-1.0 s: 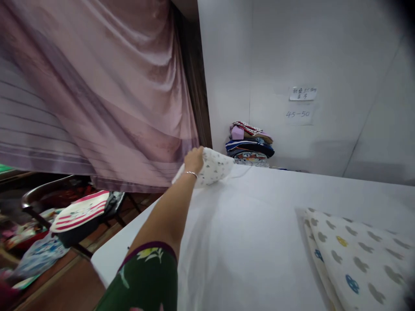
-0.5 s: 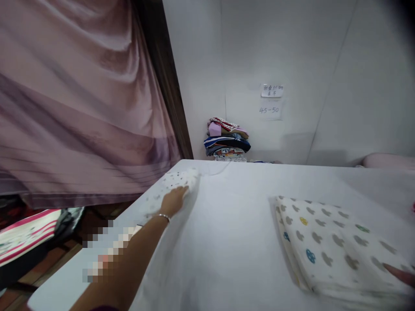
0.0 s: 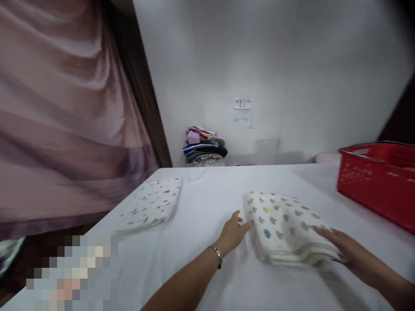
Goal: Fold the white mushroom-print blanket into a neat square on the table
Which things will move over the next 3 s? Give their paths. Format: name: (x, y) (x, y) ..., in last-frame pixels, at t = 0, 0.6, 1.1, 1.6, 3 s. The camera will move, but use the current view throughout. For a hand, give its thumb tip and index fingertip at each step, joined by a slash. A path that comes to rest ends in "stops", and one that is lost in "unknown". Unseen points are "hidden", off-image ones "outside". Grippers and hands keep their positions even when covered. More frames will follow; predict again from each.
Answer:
white mushroom-print blanket: (290, 227) (266, 231) (271, 237) (271, 237) (266, 221)
red plastic basket: (383, 183) outside (379, 175) stops
left hand: (248, 223)/(238, 212) (235, 218)/(229, 206) (234, 230)/(233, 217) (240, 234)/(231, 240) (240, 202)/(239, 204)
right hand: (318, 230)/(305, 236) outside unknown

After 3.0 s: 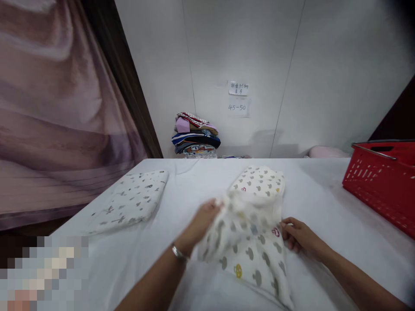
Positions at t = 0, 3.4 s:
white mushroom-print blanket: (251, 232) (264, 239)
left hand: (224, 206)/(224, 208) outside
right hand: (278, 223)/(281, 227) (281, 205)/(267, 192)

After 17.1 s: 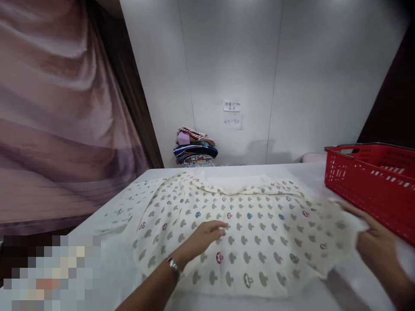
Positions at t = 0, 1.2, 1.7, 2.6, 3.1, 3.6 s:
white mushroom-print blanket: (237, 232) (213, 234) (207, 233) (215, 225) (213, 231) (218, 232)
left hand: (223, 229)/(227, 226) (232, 210)/(236, 209) (233, 208)/(237, 212) (230, 184)/(230, 181) (229, 212)/(231, 211) (226, 212)/(226, 215)
right hand: (324, 223)/(320, 207) (265, 188)/(267, 187) (241, 201)/(239, 187) (257, 192)/(254, 183) (232, 220)/(229, 209) (267, 187)/(270, 184)

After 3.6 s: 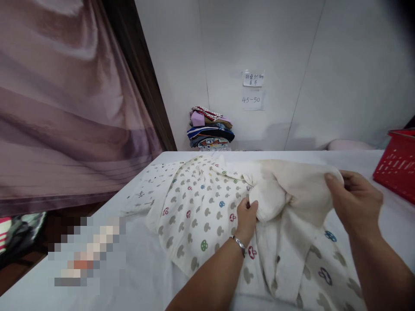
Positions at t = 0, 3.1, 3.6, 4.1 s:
white mushroom-print blanket: (250, 225) (273, 220) (272, 223) (266, 220)
left hand: (257, 203)/(256, 206) (260, 175)/(263, 166) (260, 186)/(270, 182) (255, 171)/(256, 172)

